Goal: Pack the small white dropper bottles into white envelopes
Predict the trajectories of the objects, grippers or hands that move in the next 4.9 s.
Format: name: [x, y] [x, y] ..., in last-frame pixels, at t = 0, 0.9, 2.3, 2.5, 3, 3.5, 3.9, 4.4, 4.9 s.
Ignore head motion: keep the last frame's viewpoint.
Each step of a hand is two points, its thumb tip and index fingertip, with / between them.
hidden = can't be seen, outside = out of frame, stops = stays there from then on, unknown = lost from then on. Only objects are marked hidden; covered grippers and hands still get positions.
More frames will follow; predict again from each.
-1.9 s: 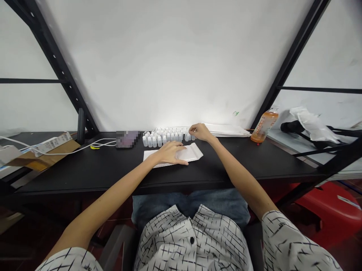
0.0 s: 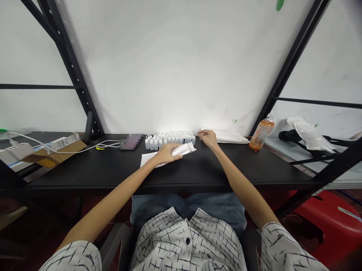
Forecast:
small white dropper bottle: [193, 139] [197, 135] [195, 140] [196, 135] [195, 137] [193, 142] [196, 146] [195, 147] [195, 143]
right hand: [198, 135]/[196, 134] [200, 130]/[202, 134] [191, 143]/[190, 143] [195, 137]/[194, 133] [194, 138]/[192, 136] [194, 137]/[193, 131] [198, 140]/[195, 140] [194, 148]/[192, 144] [194, 139]/[194, 136]

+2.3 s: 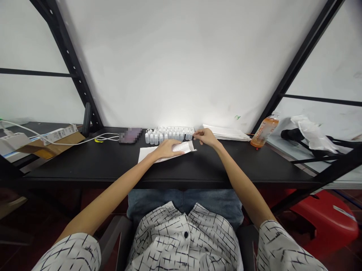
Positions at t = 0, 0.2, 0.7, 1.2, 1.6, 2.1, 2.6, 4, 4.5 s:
small white dropper bottle: [196, 135] [197, 130] [196, 133] [193, 138] [196, 141] [196, 143] [196, 139] hidden hidden
left hand: [184, 153]/[182, 144] [186, 156]/[184, 147] [186, 156]/[184, 147] [187, 156]/[184, 147] [186, 156]/[184, 146] [186, 153]/[184, 145] [184, 150]/[183, 141] [184, 157]/[182, 146] [184, 160]/[183, 147]
right hand: [192, 139]/[191, 139] [197, 133]/[195, 129] [195, 134]/[193, 131] [195, 133]/[194, 126] [199, 136]/[196, 135] [194, 144]/[193, 140] [195, 135]/[195, 132] [186, 152]/[188, 154] [188, 152]/[187, 152]

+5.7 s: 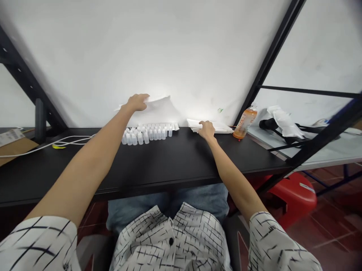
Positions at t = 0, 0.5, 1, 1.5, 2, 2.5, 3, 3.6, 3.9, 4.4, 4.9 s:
white paper envelope: [148, 111] [155, 124] stops
white paper envelope: [210, 124] [210, 124] [209, 125] [203, 117] [162, 151] [163, 153] [157, 154] [152, 154] [151, 152] [152, 152] [153, 150]
small white dropper bottle: hidden hidden hidden hidden [169, 132] [169, 132] [168, 132] [185, 134] [182, 136] [178, 138] [183, 138]
left hand: [147, 107]/[149, 97] [161, 110]/[160, 103] [157, 117]/[160, 116] [138, 123]/[141, 124] [134, 123]/[136, 126] [168, 159]/[170, 146] [168, 164]/[168, 150] [157, 160]/[165, 148] [156, 156]/[164, 148] [158, 157]/[165, 147] [159, 155]/[166, 141]
right hand: [202, 130]/[199, 124] [206, 132]/[202, 128] [204, 130]/[203, 131] [205, 118]/[199, 116] [156, 159]/[157, 161] [173, 125]/[170, 124] [167, 128]/[164, 129] [190, 130]/[192, 130] [187, 132]/[188, 131] [192, 121]/[195, 125] [186, 133]/[187, 133]

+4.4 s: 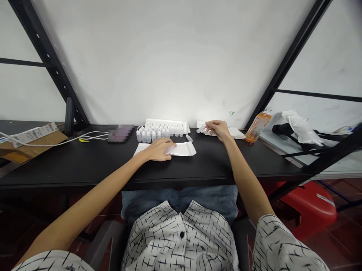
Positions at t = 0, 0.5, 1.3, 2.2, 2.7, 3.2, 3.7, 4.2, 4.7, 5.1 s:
white paper envelope: [166, 150] [166, 149] [166, 149] [165, 149] [162, 148] [161, 150] [160, 150] [155, 149] stops
small white dropper bottle: [189, 139] [194, 139] [193, 139] [199, 137] [187, 139] hidden hidden hidden hidden hidden
small white dropper bottle: hidden hidden hidden hidden hidden hidden [171, 132] [170, 132] [183, 132] [183, 142]
left hand: [170, 156]/[176, 146] [171, 154]/[177, 141] [172, 155]/[177, 141] [173, 156]/[180, 143] [171, 152]/[178, 138] [173, 155]/[178, 141] [172, 154]/[177, 144] [166, 154]/[172, 146] [166, 153]/[171, 145] [168, 151]/[171, 142]
right hand: [204, 123]/[207, 126] [198, 134]/[199, 134] [195, 133]/[197, 135] [195, 135]/[194, 128] [186, 138]/[187, 137] [186, 147]/[184, 147] [187, 138]/[187, 138] [168, 126]/[168, 127] [182, 126]/[184, 127] [183, 139]/[184, 138]

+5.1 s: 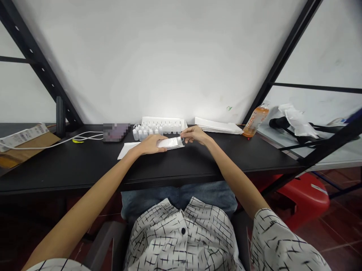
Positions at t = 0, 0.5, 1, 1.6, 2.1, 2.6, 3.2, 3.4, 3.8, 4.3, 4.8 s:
white paper envelope: [152, 147] [152, 147] [152, 147] [152, 147] [151, 148] [151, 148] [156, 138] [154, 113] [161, 101] [160, 118] [159, 120]
left hand: [166, 149]/[169, 140] [167, 150]/[169, 140] [168, 150]/[169, 141] [169, 150]/[172, 141] [168, 151]/[171, 141] [169, 151]/[171, 142] [168, 139]/[168, 129] [163, 115]/[159, 109] [172, 103]/[171, 99] [162, 121]/[162, 115] [157, 121]/[158, 119]
right hand: [181, 136]/[182, 135] [181, 142]/[182, 142] [178, 142]/[180, 142] [181, 145]/[180, 147] [181, 146]/[179, 147] [181, 146]/[180, 147] [181, 125]/[181, 129] [193, 113]/[194, 119] [204, 116]/[204, 122] [203, 124]/[203, 129] [211, 127]/[210, 125]

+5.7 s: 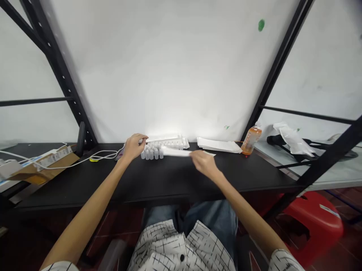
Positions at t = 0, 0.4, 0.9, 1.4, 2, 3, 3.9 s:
white paper envelope: [187, 153] [163, 170] [166, 167] [163, 169] [161, 168] [157, 168] [157, 168]
left hand: [146, 140]/[150, 140] [163, 154]/[163, 157] [182, 176]/[179, 162] [175, 174]/[179, 163] [173, 171]/[178, 161] stops
right hand: [195, 157]/[189, 157] [171, 165]/[170, 166] [184, 143]/[182, 144] [185, 149]/[189, 149] [188, 152]/[191, 156] [180, 164]/[178, 162] [180, 143]/[179, 144]

